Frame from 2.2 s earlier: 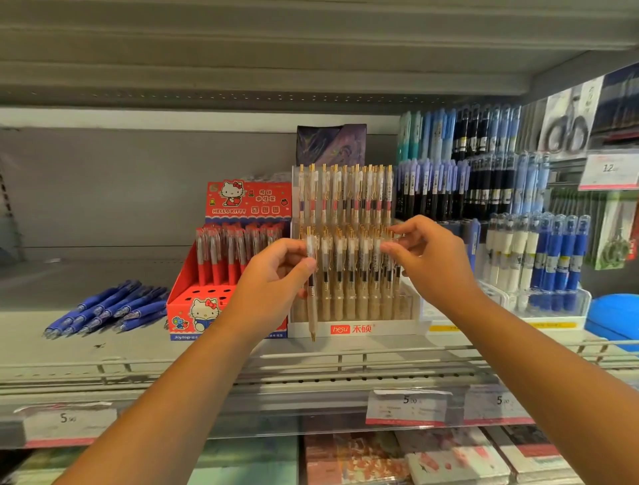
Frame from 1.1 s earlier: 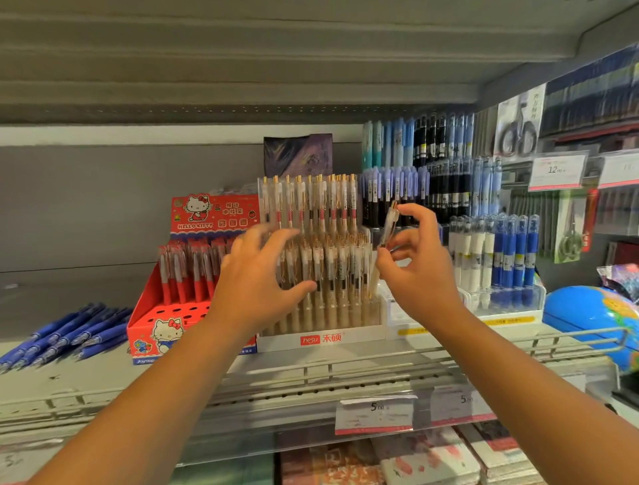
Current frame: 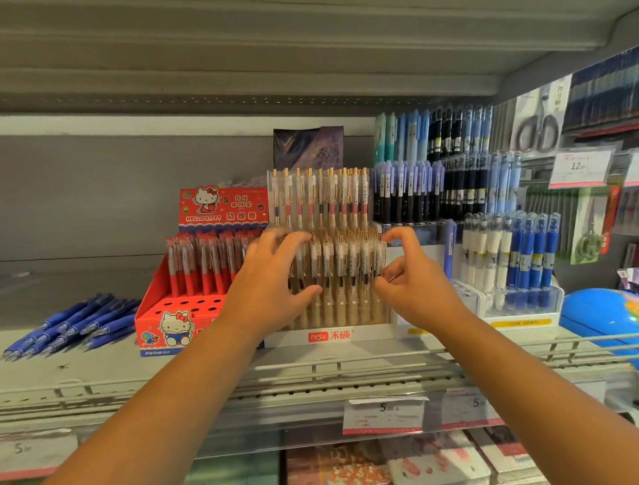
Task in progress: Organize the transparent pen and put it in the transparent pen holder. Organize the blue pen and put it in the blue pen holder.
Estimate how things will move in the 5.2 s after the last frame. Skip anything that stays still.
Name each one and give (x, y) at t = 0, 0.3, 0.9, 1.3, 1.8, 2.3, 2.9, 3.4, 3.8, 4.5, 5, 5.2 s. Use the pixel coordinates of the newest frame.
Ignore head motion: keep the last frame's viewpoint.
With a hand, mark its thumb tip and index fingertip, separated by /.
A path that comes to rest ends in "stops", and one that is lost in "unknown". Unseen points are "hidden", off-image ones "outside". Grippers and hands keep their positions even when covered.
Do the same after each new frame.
bunch of blue pens: (55, 327) (55, 327) (55, 327) (55, 327) (55, 327) (67, 331) (82, 341) (57, 337) (58, 333) (49, 319) (42, 268) (34, 251)
blue pen: hidden hidden hidden hidden hidden hidden hidden hidden (97, 325) (78, 314) (74, 245) (73, 232)
left hand: (321, 285)/(309, 232) (324, 289)/(312, 225) (173, 310)/(163, 263) outside (13, 319)/outside (93, 305)/(55, 319) (103, 315)/(86, 330) (85, 321)/(54, 341) (68, 324)/(69, 340) (48, 314)/(86, 295) (47, 274)/(60, 261) (38, 255)/(40, 242)
right hand: (374, 279)/(379, 241) (375, 274)/(383, 232) (232, 298)/(235, 271) (53, 327)/(67, 299) (57, 304)/(85, 289) (90, 310)/(104, 303) (85, 325)/(100, 305) (97, 326)/(114, 313) (93, 321)/(109, 316) (90, 304)/(76, 317) (81, 247)/(77, 251) (83, 234)/(71, 230)

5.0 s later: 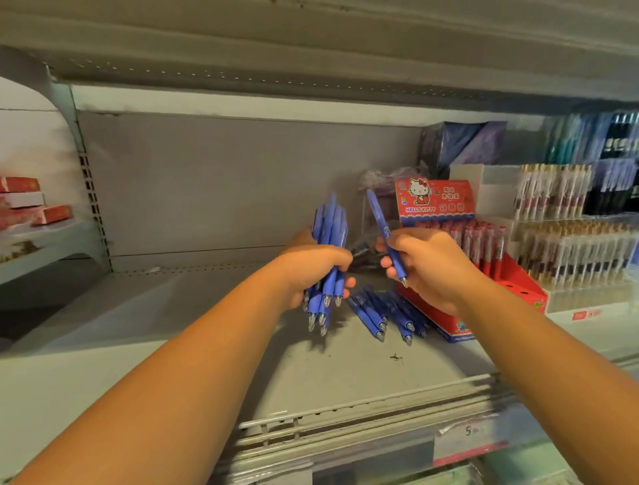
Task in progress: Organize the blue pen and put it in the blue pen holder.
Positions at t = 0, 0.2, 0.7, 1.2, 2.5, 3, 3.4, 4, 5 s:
bunch of blue pens: (326, 262) (368, 245) outside outside (604, 245) (616, 247) (608, 254) stops
blue pen: (387, 238) (445, 224) outside outside outside outside outside outside outside
left hand: (344, 268)/(344, 255) (389, 249)/(382, 235) outside outside outside outside outside outside outside
right hand: (385, 240)/(376, 244) (442, 227)/(426, 223) outside outside outside (612, 224)/(619, 189) (600, 238)/(596, 218) outside outside

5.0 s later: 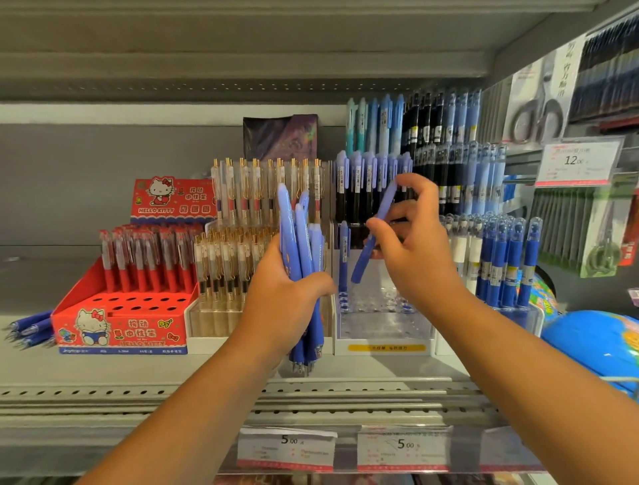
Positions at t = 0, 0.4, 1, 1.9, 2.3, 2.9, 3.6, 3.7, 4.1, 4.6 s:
bunch of blue pens: (303, 275) (305, 274) (305, 273) (311, 271) (301, 267) (303, 267) (310, 275) (311, 275) (311, 276) (299, 257)
blue pen: (373, 232) (373, 240) (356, 257) stops
blue pen: hidden hidden hidden (338, 260) (375, 244) (371, 257) (367, 263) stops
blue pen: hidden hidden hidden hidden hidden hidden hidden (327, 256) (327, 258) (350, 278)
left hand: (333, 277)/(326, 236) (333, 276)/(322, 228) (336, 272)/(323, 231) (356, 262)/(328, 220) (323, 264)/(317, 226) (327, 262)/(318, 225) (336, 268)/(325, 227) (339, 268)/(329, 226) (346, 257)/(328, 218) (321, 256)/(309, 224)
right hand: (372, 217)/(390, 177) (365, 227)/(381, 189) (354, 258)/(352, 215) (341, 250)/(340, 254) (387, 212)/(391, 197) (369, 234)/(374, 219) (328, 238)/(334, 238) (321, 248)/(321, 235) (339, 250)/(336, 246) (362, 226)/(365, 218)

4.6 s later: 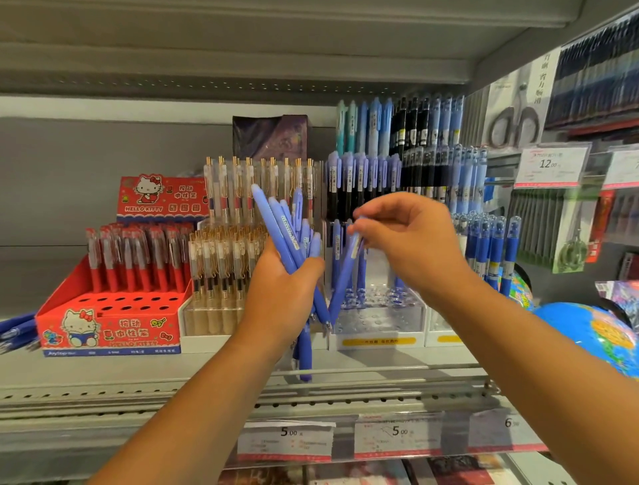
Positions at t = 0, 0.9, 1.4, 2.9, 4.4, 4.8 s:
bunch of blue pens: (295, 255) (290, 249) (289, 250) (285, 249) (279, 245) (265, 240)
blue pen: (344, 275) (375, 256) stops
blue pen: hidden hidden hidden (358, 253) (386, 245) (387, 247)
blue pen: (305, 348) (305, 345) (306, 345) (304, 347) (305, 340) (303, 331)
left hand: (317, 253)/(304, 222) (312, 248)/(307, 227) (313, 247)/(312, 224) (306, 262)/(304, 248) (299, 254)/(297, 242) (291, 251)/(278, 224)
right hand: (356, 224)/(359, 216) (381, 221)/(377, 211) (378, 232)/(372, 217) (383, 199)/(378, 203) (386, 232)/(383, 202) (301, 349)/(290, 266)

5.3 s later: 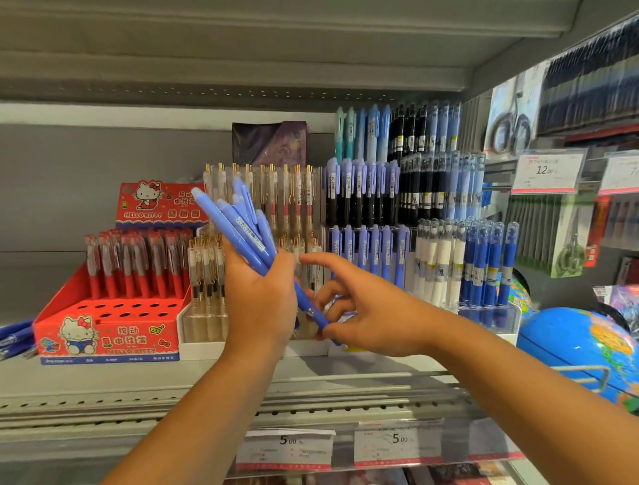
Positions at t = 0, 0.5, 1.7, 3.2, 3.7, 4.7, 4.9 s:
bunch of blue pens: (252, 245) (252, 246) (277, 256) (264, 248) (274, 248) (293, 252) (301, 255)
blue pen: (308, 307) (356, 250) (334, 264) stops
blue pen: hidden hidden hidden (332, 252) (356, 250) (349, 267) (349, 267)
blue pen: hidden hidden hidden (287, 228) (291, 228) (321, 244) (329, 250)
left hand: (283, 251)/(256, 215) (281, 252)/(262, 224) (301, 263)/(302, 260) (293, 247)/(299, 255) (294, 240)/(292, 235) (321, 253)/(317, 238) (332, 259)/(327, 236)
right hand: (323, 329)/(297, 255) (350, 264)/(350, 248) (335, 281)/(333, 235) (360, 211)/(355, 200) (367, 219)/(366, 203) (337, 219)/(340, 214) (332, 229)/(338, 217)

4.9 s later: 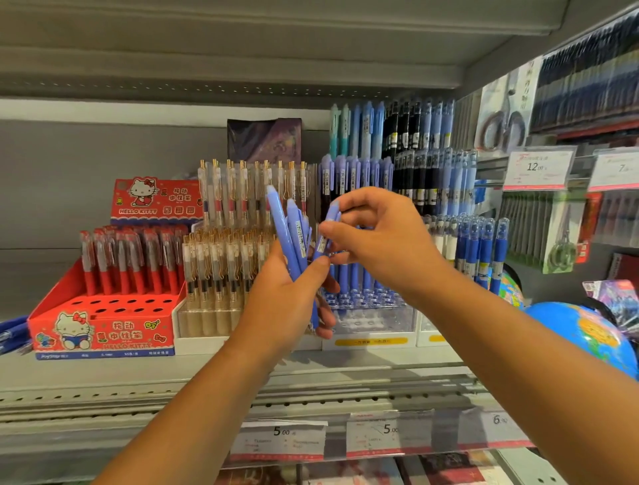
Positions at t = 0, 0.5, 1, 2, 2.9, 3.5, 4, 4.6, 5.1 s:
bunch of blue pens: (295, 250) (292, 251) (294, 247) (295, 248) (291, 252) (305, 253) (307, 254) (310, 259) (301, 257)
blue pen: (321, 245) (362, 236) (364, 241) (351, 265) stops
blue pen: hidden hidden (311, 237) (321, 242) (358, 248) (378, 247) (370, 258) (369, 278) (369, 278)
blue pen: hidden hidden hidden hidden hidden (317, 243) (322, 246) (326, 262) (338, 263)
left hand: (325, 254)/(320, 232) (324, 249)/(319, 245) (308, 239)/(311, 246) (322, 248)/(318, 245) (324, 252)/(314, 260) (317, 248)/(323, 256) (326, 253)/(323, 250) (331, 255)/(338, 252) (319, 247)/(328, 259)
right hand: (325, 225)/(331, 213) (383, 198)/(384, 181) (375, 211)/(374, 190) (366, 222)/(363, 208) (369, 210)/(372, 196) (379, 213)/(383, 197) (367, 237)/(373, 223) (332, 223)/(338, 212) (347, 223)/(352, 208)

